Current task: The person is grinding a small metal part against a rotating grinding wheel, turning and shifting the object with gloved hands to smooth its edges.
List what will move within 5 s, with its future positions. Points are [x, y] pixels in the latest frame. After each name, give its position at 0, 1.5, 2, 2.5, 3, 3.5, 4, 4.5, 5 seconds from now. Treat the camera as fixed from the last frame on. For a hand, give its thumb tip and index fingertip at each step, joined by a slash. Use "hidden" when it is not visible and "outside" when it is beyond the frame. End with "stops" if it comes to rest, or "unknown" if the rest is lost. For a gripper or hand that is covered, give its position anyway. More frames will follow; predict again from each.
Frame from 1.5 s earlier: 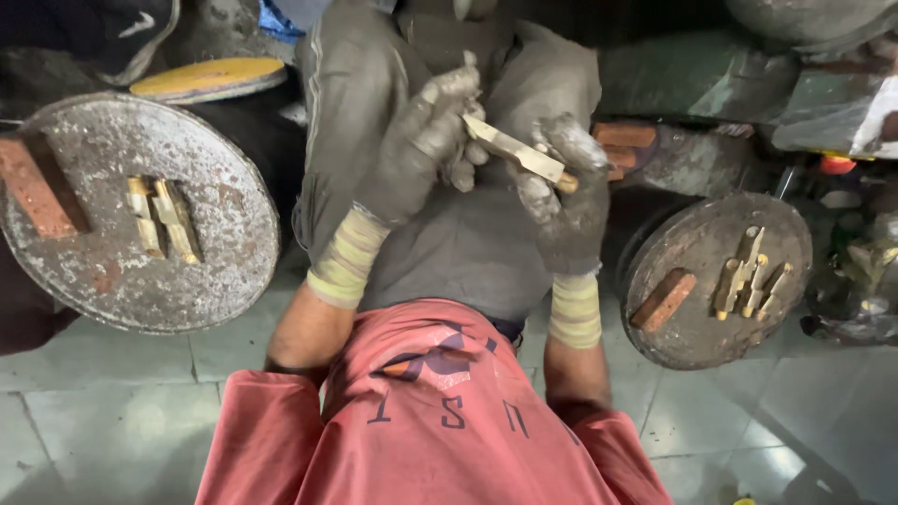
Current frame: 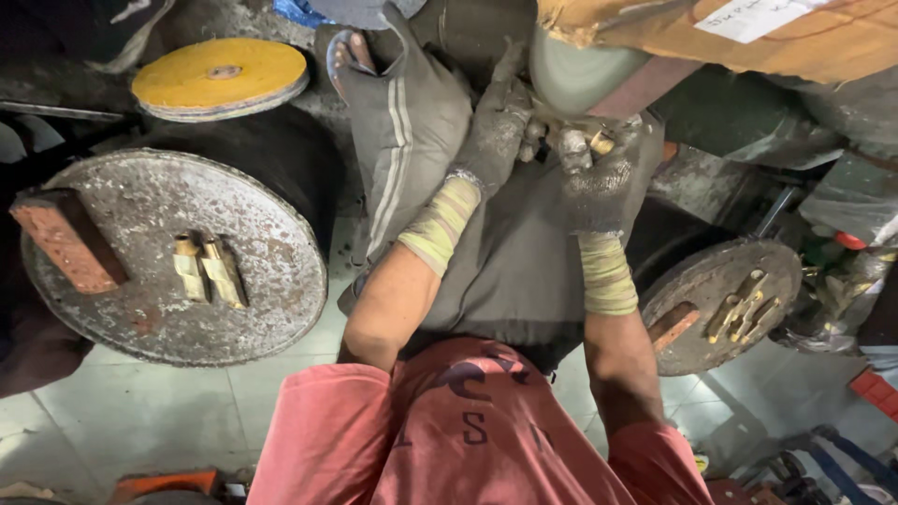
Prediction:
brass faucet part: [578, 137] [515, 111] [521, 106] [534, 117] [542, 215] [550, 164] [565, 111] [561, 110] [557, 109]
left hand: [525, 96]/[519, 49] [492, 120]/[495, 110] [492, 115]/[495, 100] [519, 131]/[519, 127] [475, 182]/[493, 159] [505, 114]/[508, 68] [517, 67]/[508, 15] [510, 63]/[503, 21] [503, 65]/[505, 25]
right hand: [567, 133]/[595, 117] [516, 111]/[510, 89] [520, 111]/[508, 97] [527, 103]/[557, 80] [579, 232]/[533, 222] [570, 186]/[572, 148] [636, 116]/[578, 116] [632, 95]/[563, 104] [617, 92]/[565, 107]

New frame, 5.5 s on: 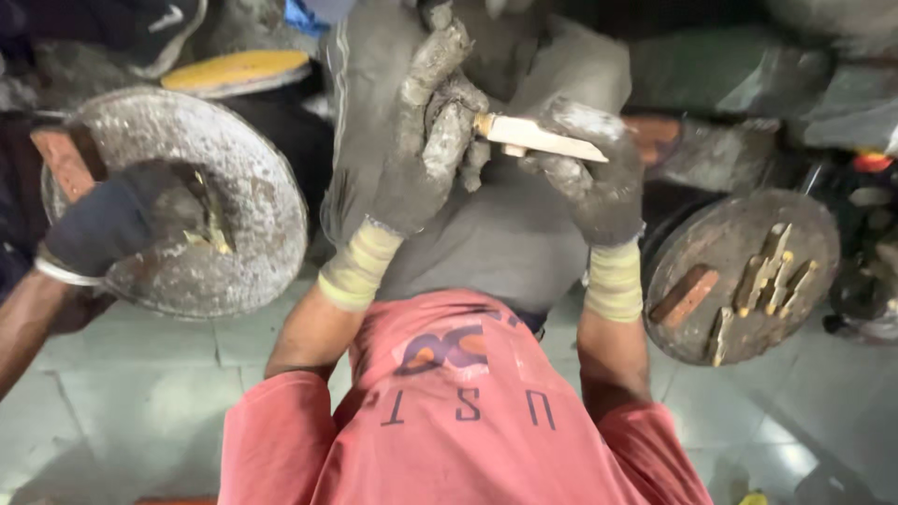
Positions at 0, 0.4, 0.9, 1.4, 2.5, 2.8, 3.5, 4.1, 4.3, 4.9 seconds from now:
brass faucet part: [539, 139] [525, 151] [513, 65] [515, 66] [499, 55] [530, 139] [545, 169] [509, 59] stops
left hand: [460, 118]/[452, 55] [432, 119]/[436, 50] [458, 44]/[450, 21] [457, 39]/[454, 16] [442, 29]/[444, 4] [446, 131]/[452, 74] [470, 147]/[475, 84] [455, 39]/[447, 12] [453, 35]/[443, 3] [455, 29]/outside
right hand: [549, 160]/[568, 120] [545, 176]/[562, 138] [534, 57]/[526, 58] [527, 61]/[528, 53] [512, 50]/[509, 50] [540, 152]/[557, 123] [550, 203]/[573, 153] [571, 28]/[522, 50] [563, 26]/[513, 53] [576, 38]/[533, 60]

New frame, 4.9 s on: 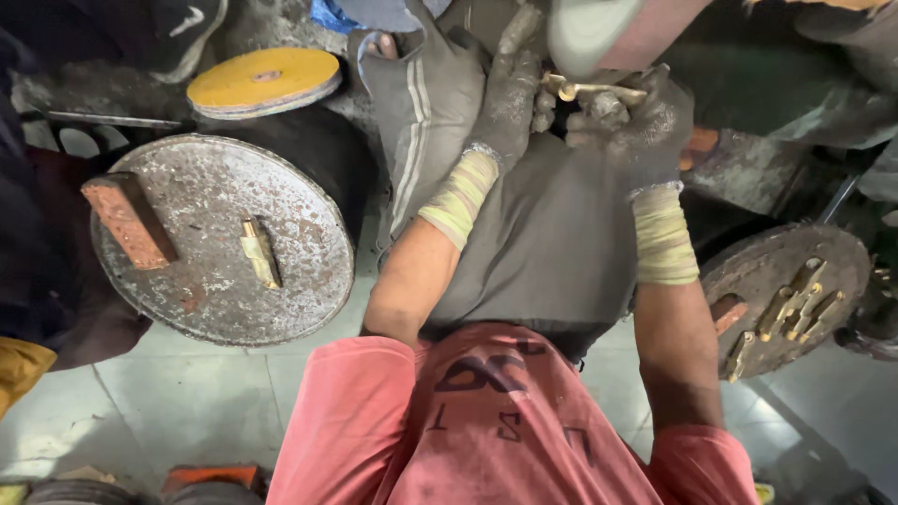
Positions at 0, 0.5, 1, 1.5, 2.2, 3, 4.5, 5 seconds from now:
brass faucet part: [589, 90] [601, 198] [573, 237] [525, 69] [522, 81] [533, 87] [521, 57] [523, 67]
left hand: [534, 60]/[530, 17] [503, 163]/[521, 109] [517, 247]/[532, 177] [493, 65]/[482, 40] [496, 58]/[473, 30] [498, 63]/[471, 27] [484, 46]/[478, 37] [501, 42]/[492, 27]
right hand: [665, 80]/[610, 92] [632, 221]/[633, 173] [574, 235]/[600, 188] [524, 72]/[521, 56] [518, 87]/[512, 84] [531, 95]/[536, 76] [514, 66]/[509, 53] [513, 83]/[515, 71]

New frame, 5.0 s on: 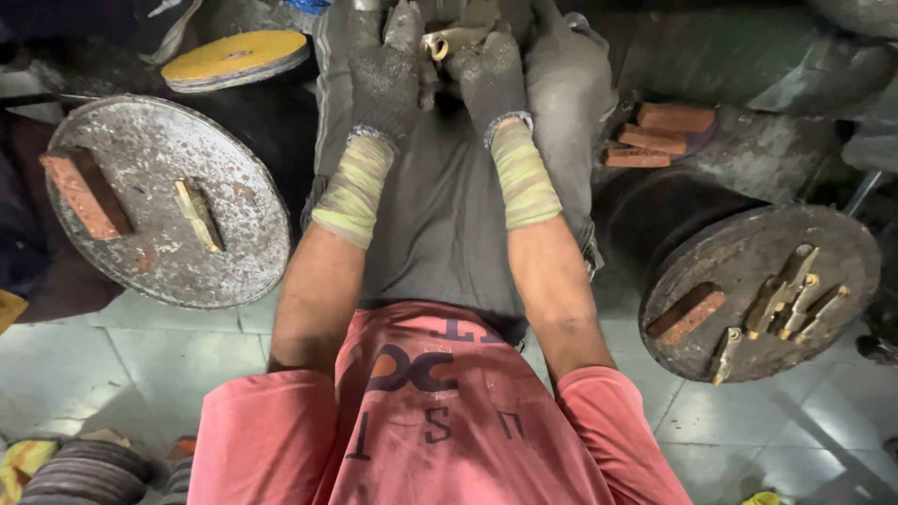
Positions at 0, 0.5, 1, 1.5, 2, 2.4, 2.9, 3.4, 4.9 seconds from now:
brass faucet part: [456, 39] [456, 49] [477, 214] [488, 209] [510, 211] [546, 242] [455, 121] [526, 58] [519, 181]
reddish polishing compound bar: [688, 314] [688, 314] [688, 314] [688, 314] [688, 314] [688, 314] [715, 276] [530, 162] [697, 279]
left hand: [411, 10]/outside [411, 15]/outside [404, 230]/[379, 143] [391, 142]/[378, 78] [422, 126]/[460, 102] [508, 190]/[544, 180] [383, 108]/[397, 73] [479, 21]/outside [459, 133]/[478, 77]
right hand: [457, 60]/[460, 48] [456, 61]/[470, 32] [485, 223]/[500, 174] [473, 229]/[510, 201] [524, 236]/[549, 195] [537, 259]/[575, 208] [701, 268]/[739, 271] [564, 140]/[563, 90] [674, 268]/[724, 267]

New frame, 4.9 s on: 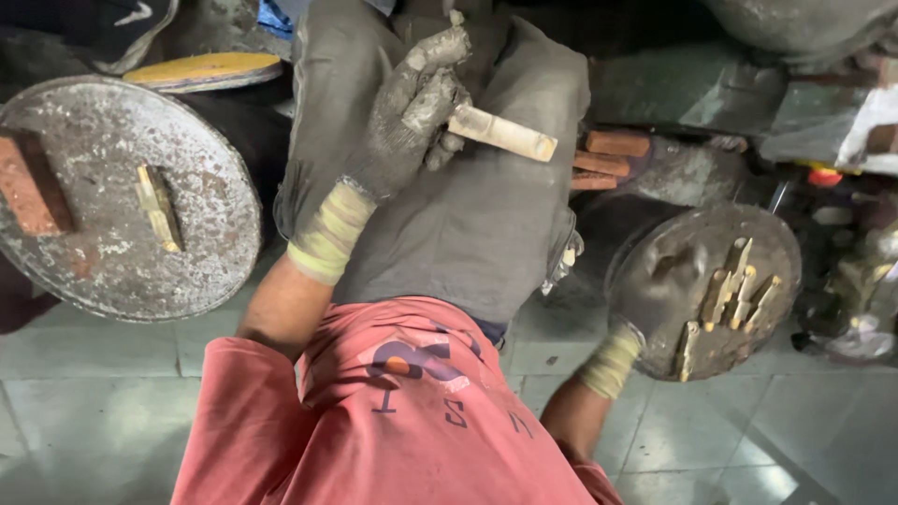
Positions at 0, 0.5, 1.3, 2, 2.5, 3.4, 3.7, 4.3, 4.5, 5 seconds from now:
brass faucet part: [501, 133] [474, 88] [459, 47] [463, 41] [469, 80] [439, 68] [439, 36] [433, 38] [432, 30] [445, 43]
left hand: [446, 85]/[459, 43] [420, 41]/[433, 10] [430, 24]/[432, 17] [436, 29]/[442, 16] [412, 57]/[418, 16] [398, 57]/[416, 54] [401, 9]/[413, 21] [391, 20]/[401, 32] [389, 16]/[399, 33] [400, 19]/[410, 29]
right hand: [646, 243]/[690, 240] [558, 88]/[494, 88] [541, 41]/[491, 63] [528, 31]/[526, 27] [535, 87]/[527, 67] [469, 67]/[455, 56] [450, 54]/[479, 23] [445, 60]/[461, 31] [443, 59]/[451, 35] [491, 30]/[467, 47]

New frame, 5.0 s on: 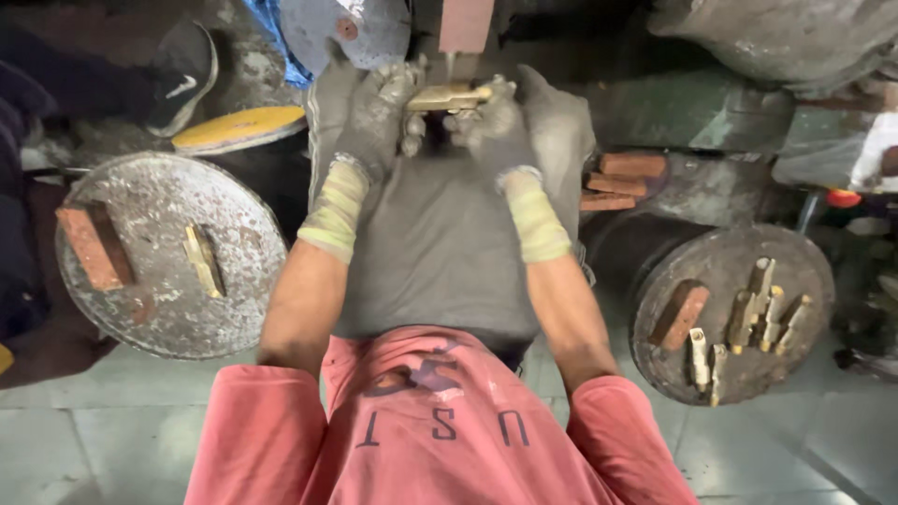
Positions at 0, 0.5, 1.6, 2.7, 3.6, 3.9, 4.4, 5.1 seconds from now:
brass faucet part: [449, 97] [450, 96] [452, 82] [244, 204] [260, 254] stops
brass faucet part: [699, 358] [699, 358] [699, 358] [699, 358] [699, 358] [682, 339] [691, 238] [454, 197]
left hand: [408, 75]/[417, 81] [430, 52]/[437, 55] [436, 69]/[447, 70] [275, 242]/[268, 220] [312, 183]/[260, 150] [269, 179]/[249, 165] [300, 204]/[268, 181] [394, 189]/[366, 143]
right hand: [495, 75]/[473, 90] [518, 89]/[496, 86] [482, 84]/[488, 82] [640, 198]/[613, 176] [662, 356]/[698, 353] [663, 345]/[684, 340] [636, 251]/[668, 242] [604, 257]/[645, 232]

